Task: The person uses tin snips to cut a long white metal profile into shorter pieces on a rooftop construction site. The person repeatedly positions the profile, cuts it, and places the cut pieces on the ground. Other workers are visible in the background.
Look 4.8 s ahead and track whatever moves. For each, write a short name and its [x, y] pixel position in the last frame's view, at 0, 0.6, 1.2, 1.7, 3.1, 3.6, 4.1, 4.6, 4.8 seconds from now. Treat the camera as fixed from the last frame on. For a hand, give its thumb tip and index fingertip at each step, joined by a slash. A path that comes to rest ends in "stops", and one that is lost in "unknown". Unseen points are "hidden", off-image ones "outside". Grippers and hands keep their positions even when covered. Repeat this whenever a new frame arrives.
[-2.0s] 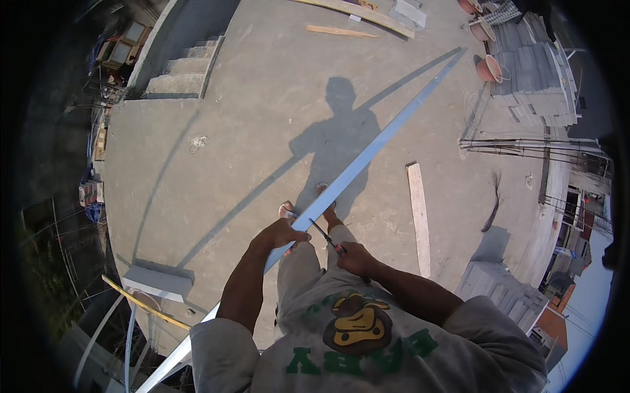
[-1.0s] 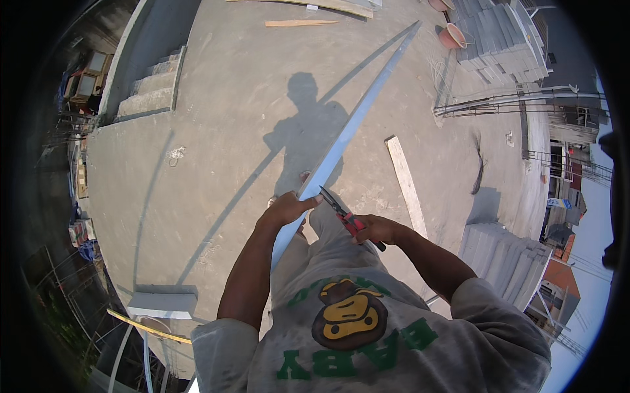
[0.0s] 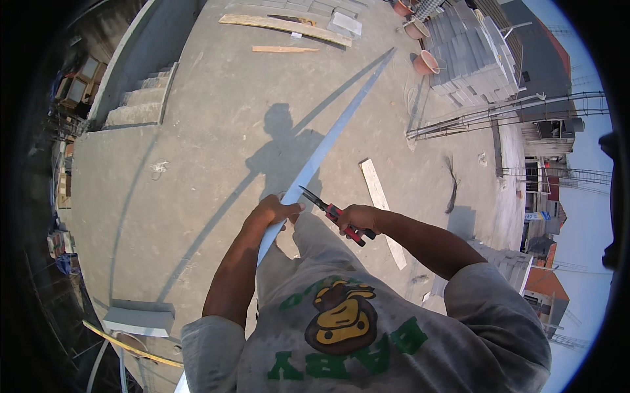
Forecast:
long silver-white metal profile: [292, 195] [286, 203] [277, 200] [283, 209] [304, 214] [286, 205] [287, 208] stops
red-handled tin snips: [333, 212] [327, 221] [316, 218] [320, 225] [350, 226] [334, 212] [327, 213] [322, 214] [321, 213]
left hand: [304, 209]/[288, 205] [295, 219]/[282, 224] [279, 220]/[265, 216] [282, 227]/[271, 224] [317, 230]/[298, 230] [297, 220]/[274, 215] [293, 226]/[273, 216] [280, 227]/[273, 218] [278, 226]/[271, 217]
right hand: [340, 229]/[339, 230] [334, 241]/[336, 233] [321, 240]/[325, 234] [337, 246]/[334, 243] [363, 243]/[364, 241] [342, 230]/[345, 232] [334, 231]/[341, 232] [324, 228]/[326, 225] [325, 230]/[326, 228]

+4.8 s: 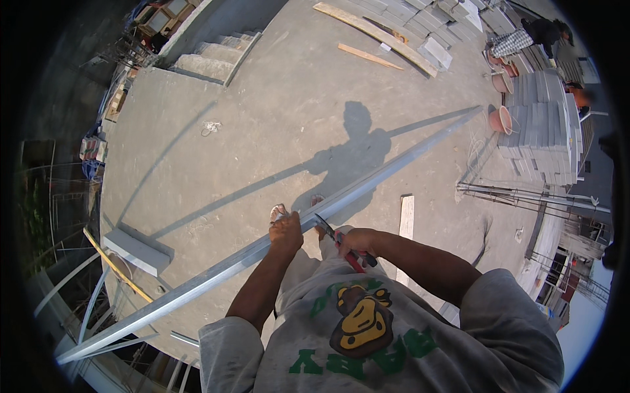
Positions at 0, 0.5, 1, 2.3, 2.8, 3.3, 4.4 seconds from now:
left hand: [296, 231]/[294, 220] [303, 239]/[295, 218] [308, 245]/[295, 226] [307, 244]/[292, 232] [305, 243]/[292, 230] [303, 242]/[292, 231] [303, 232]/[290, 210]
right hand: [336, 257]/[338, 255] [341, 261]/[342, 263] [345, 266]/[348, 269] [343, 270]/[346, 259] [341, 267]/[346, 263] [337, 269]/[343, 259] [347, 264]/[343, 261]

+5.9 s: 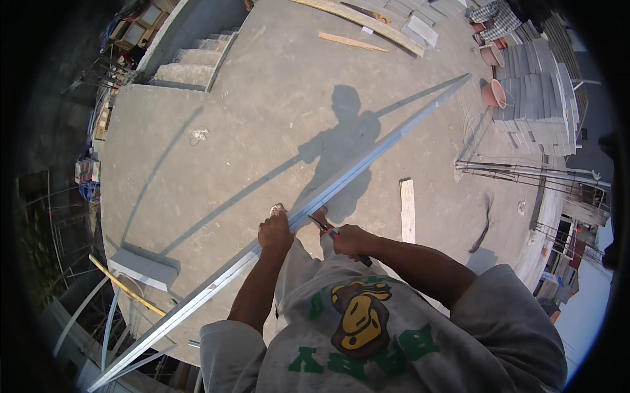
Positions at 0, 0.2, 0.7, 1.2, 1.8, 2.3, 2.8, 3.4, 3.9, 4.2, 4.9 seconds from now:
red-handled tin snips: [333, 233] [333, 229] [339, 233] [340, 232] [337, 230] [353, 234] [354, 234] [347, 237] [343, 234] [343, 236] [339, 225]
left hand: [291, 232]/[278, 211] [295, 230]/[278, 210] [307, 228]/[286, 215] [306, 229]/[286, 210] [303, 227]/[284, 211] [308, 216]/[298, 226] [308, 222]/[293, 217] [311, 225]/[294, 221] [307, 230]/[291, 220] [303, 239]/[293, 228] [305, 238]/[292, 227]
right hand: [337, 250]/[341, 251] [337, 250]/[343, 249] [342, 254]/[345, 248] [344, 252]/[350, 251] [336, 248]/[341, 246] [356, 255]/[354, 244] [356, 257]/[354, 246] [350, 257]/[350, 246] [345, 254]/[349, 246] [348, 255]/[347, 218] [342, 244]/[347, 238]

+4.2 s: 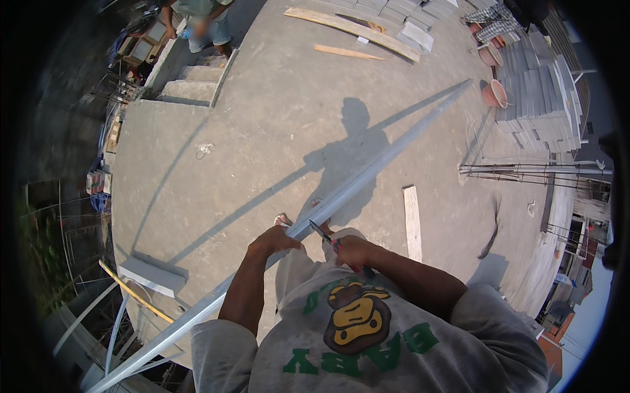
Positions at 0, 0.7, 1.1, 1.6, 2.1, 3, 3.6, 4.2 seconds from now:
left hand: [297, 248]/[289, 239] [299, 247]/[287, 238] [302, 247]/[289, 236] [299, 243]/[290, 234] [303, 244]/[296, 234] [300, 235]/[291, 227] [305, 237]/[298, 229] [306, 235]/[298, 227]
right hand: [339, 263]/[339, 228] [333, 252]/[339, 247] [336, 256]/[340, 255] [337, 254]/[343, 256] [338, 261]/[349, 263] [330, 250]/[341, 249] [338, 252]/[347, 253] [342, 251]/[349, 253]

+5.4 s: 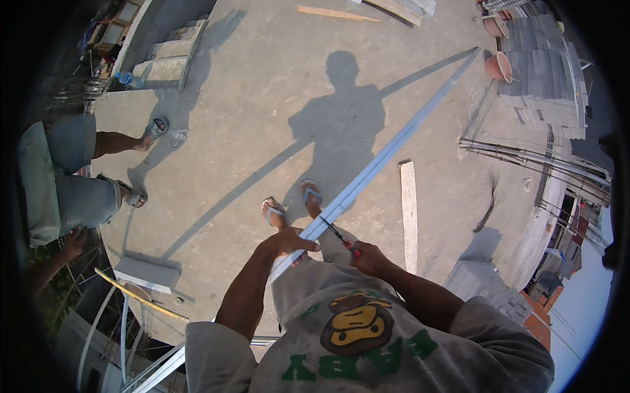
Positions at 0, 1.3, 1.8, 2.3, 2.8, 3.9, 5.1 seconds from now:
long silver-white metal profile: [313, 231] [345, 260] [347, 247] [342, 237] [335, 227] [331, 223] [202, 355]
red-handled tin snips: [348, 245] [389, 272] [381, 266] [387, 254] [366, 230] [369, 224] [273, 296]
left hand: [320, 250]/[309, 250] [344, 277]/[343, 261] [345, 260]/[331, 253] [345, 253]/[336, 240] [340, 243]/[329, 231] [342, 239]/[326, 232] [292, 319]/[249, 297]
right hand: [353, 260]/[357, 255] [393, 292]/[388, 280] [383, 290]/[378, 268] [381, 278]/[381, 258] [366, 261]/[368, 238] [373, 250]/[370, 235] [276, 320]/[266, 294]

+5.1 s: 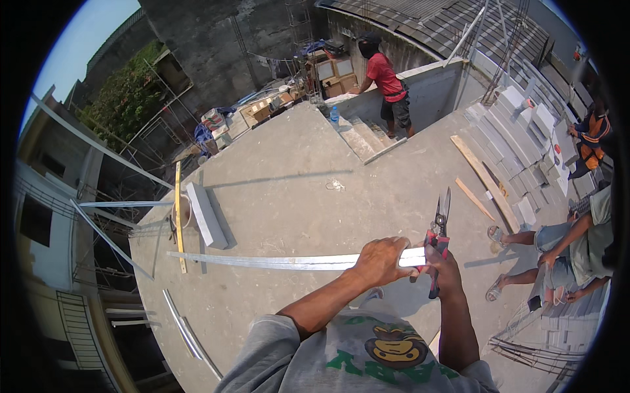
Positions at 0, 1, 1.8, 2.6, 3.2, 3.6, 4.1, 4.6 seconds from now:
long silver-white metal profile: [290, 263] outside outside outside outside stops
red-handled tin snips: [438, 239] outside outside outside stops
left hand: [413, 275]/[404, 248] outside/[350, 385] outside outside outside outside stops
right hand: [430, 250]/[420, 249] outside outside outside stops

